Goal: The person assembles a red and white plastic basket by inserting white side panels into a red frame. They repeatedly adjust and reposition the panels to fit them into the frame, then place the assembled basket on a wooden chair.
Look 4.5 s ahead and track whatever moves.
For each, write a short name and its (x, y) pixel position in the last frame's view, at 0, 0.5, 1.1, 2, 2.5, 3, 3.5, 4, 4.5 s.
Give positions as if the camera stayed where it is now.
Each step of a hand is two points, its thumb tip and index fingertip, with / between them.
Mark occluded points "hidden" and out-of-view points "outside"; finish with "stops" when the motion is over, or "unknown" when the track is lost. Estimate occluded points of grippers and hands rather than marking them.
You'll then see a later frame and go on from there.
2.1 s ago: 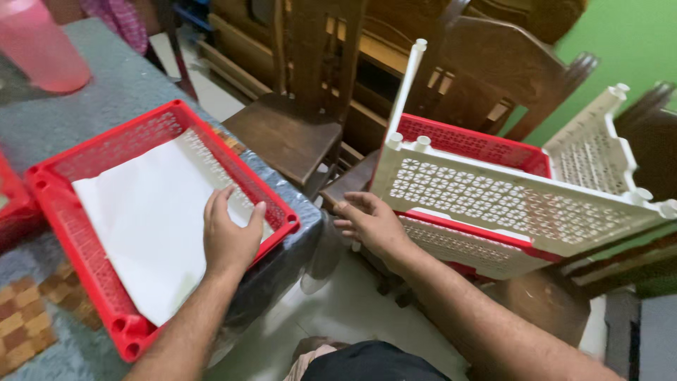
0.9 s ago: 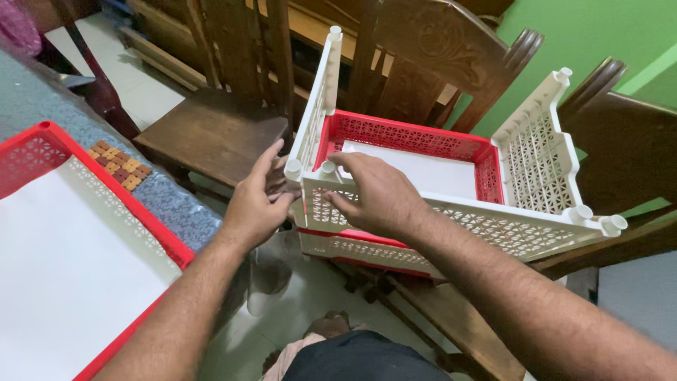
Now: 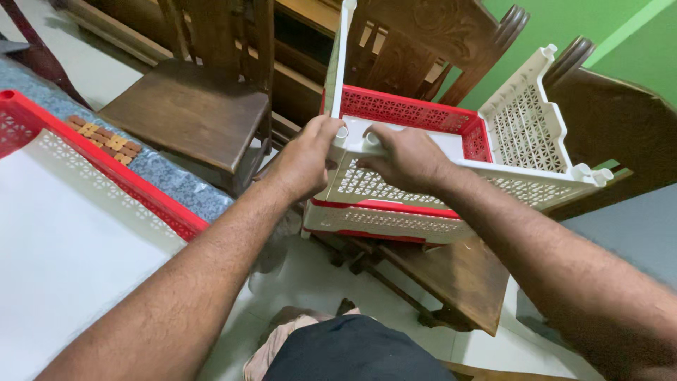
long white lattice panel: (455, 188) (459, 188) (467, 186) (440, 182) (436, 179) (444, 191) (482, 179) (415, 224) (388, 241)
short white lattice panel: (529, 125) (529, 125) (529, 125) (529, 125) (560, 129) (575, 137) (575, 145) (580, 145) (576, 155)
left hand: (326, 166)/(341, 125) (332, 167)/(337, 125) (356, 172)/(371, 112) (516, 200)/(501, 163) (550, 199)/(542, 175) (534, 191)/(518, 162) (553, 139)/(518, 114) (425, 105)/(399, 105) (395, 123)/(371, 123)
right hand: (363, 167)/(371, 141) (389, 159)/(396, 130) (383, 161)/(391, 127) (613, 189)/(607, 177) (597, 180)/(577, 176) (598, 180)/(574, 177) (602, 164)/(573, 166) (595, 167)/(608, 154) (548, 189)/(592, 191)

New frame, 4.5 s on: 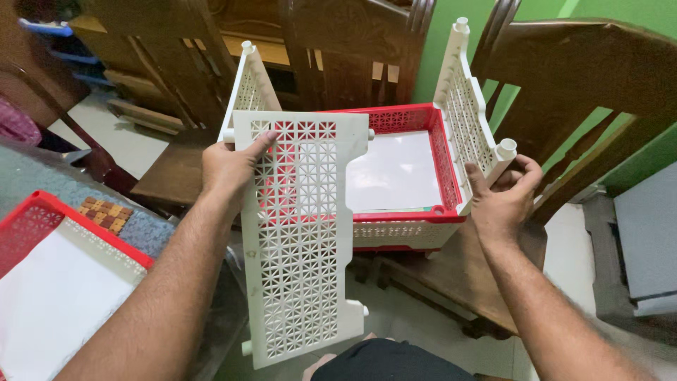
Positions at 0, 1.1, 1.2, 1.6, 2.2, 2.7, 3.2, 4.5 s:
long white lattice panel: (299, 238) (122, 319) (100, 312) outside (42, 314) (30, 320) outside hidden
short white lattice panel: (468, 127) (246, 244) (246, 244) (246, 244) (246, 244) (246, 244) (246, 244) (520, 110)
left hand: (273, 135)/(264, 139) (70, 329)/(79, 318) (97, 358)/(105, 346) (42, 365)/(47, 349) (54, 351)/(63, 340) (61, 353)/(17, 362) (103, 332)/(79, 323) (470, 223)/(466, 200)
right hand: (468, 166)/(519, 159) (167, 301)/(184, 295) (143, 295)/(164, 288) (89, 297)/(119, 275) (126, 293)/(141, 270) (123, 310)/(138, 285) (127, 305)/(145, 293) (475, 204)/(491, 202)

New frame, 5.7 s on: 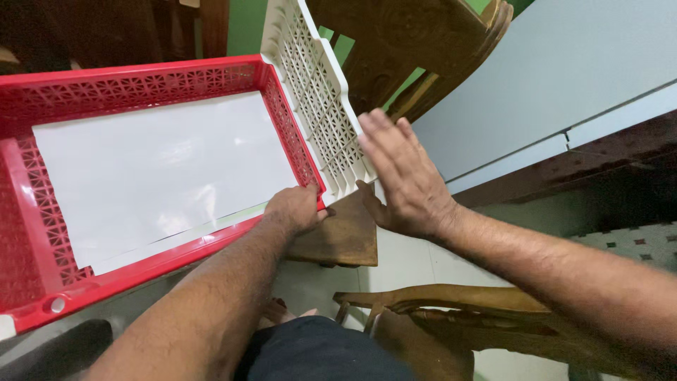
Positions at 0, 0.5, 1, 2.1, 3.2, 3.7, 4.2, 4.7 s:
short white lattice panel: (320, 101) (320, 106) (328, 107) (351, 91) (347, 102) (335, 107) (355, 109) (352, 126)
red and white basket rack: (159, 180) (148, 177) (149, 175) (163, 175) (178, 187) (177, 192) (184, 189) (179, 186)
left hand: (333, 214)/(311, 194) (329, 206)/(314, 198) (326, 210)/(314, 208) (328, 215)/(311, 207) (246, 96)/(235, 72) (237, 90)/(239, 79) (247, 91)/(258, 78) (269, 105)/(255, 83)
right hand: (362, 186)/(359, 131) (340, 219)/(332, 197) (344, 203)/(342, 193) (350, 193)/(351, 185) (309, 38)/(332, 3) (280, 2)/(297, 15) (295, 21)/(313, 25) (303, 42)/(324, 30)

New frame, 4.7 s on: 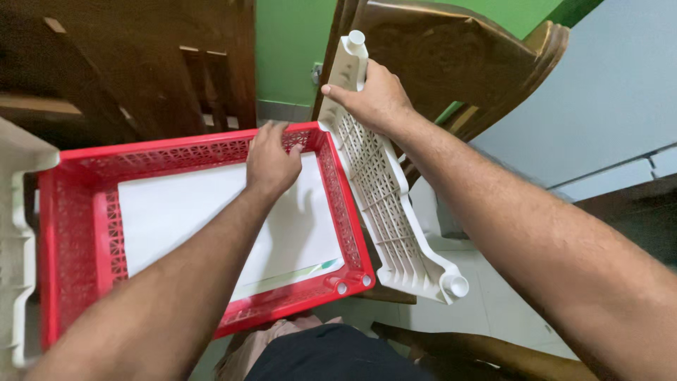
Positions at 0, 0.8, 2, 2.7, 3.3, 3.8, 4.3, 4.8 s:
short white lattice panel: (376, 180) (346, 173) (347, 206) (355, 206) (379, 244) (390, 243) (394, 240) (386, 244)
red and white basket rack: (212, 228) (211, 225) (196, 245) (187, 236) (198, 243) (192, 238) (197, 230) (195, 236)
left hand: (297, 147)/(284, 125) (216, 295)/(169, 327) (284, 296)/(275, 304) (298, 183)/(286, 172) (307, 174)/(299, 163) (312, 176)/(300, 167) stops
right hand: (328, 90)/(351, 73) (369, 214)/(353, 198) (358, 220)/(358, 206) (337, 135)/(365, 90) (346, 174)/(352, 161) (340, 179)/(340, 176) (341, 180)/(348, 173) (336, 178)/(345, 175)

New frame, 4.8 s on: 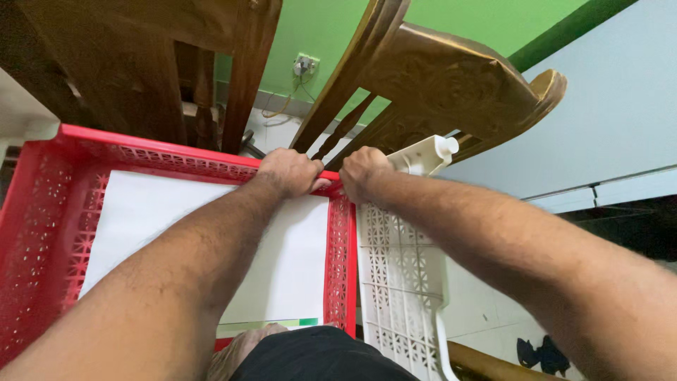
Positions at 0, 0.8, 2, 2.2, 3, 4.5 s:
short white lattice panel: (402, 259) (402, 256) (421, 266) (406, 281) (395, 279) (401, 270)
red and white basket rack: (196, 243) (195, 238) (195, 250) (197, 257) (187, 258) (194, 248)

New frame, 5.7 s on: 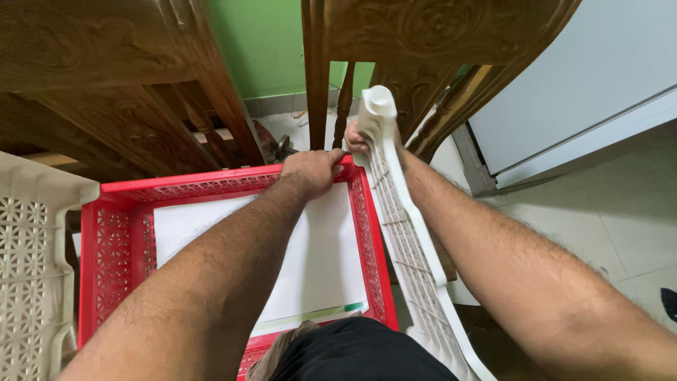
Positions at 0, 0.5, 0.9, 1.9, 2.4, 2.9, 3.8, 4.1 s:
short white lattice panel: (410, 238) (466, 260) (518, 255) (507, 201) (404, 257) outside outside outside
left hand: (334, 168)/(340, 159) (339, 168)/(338, 161) (291, 181)/(297, 161) (314, 202)/(292, 191) (311, 246)/(327, 240) outside outside outside
right hand: (367, 110)/(365, 140) (446, 135)/(438, 164) (528, 115)/(510, 146) (485, 56)/(479, 90) (337, 118)/(316, 142) (192, 352)/(120, 372) outside outside

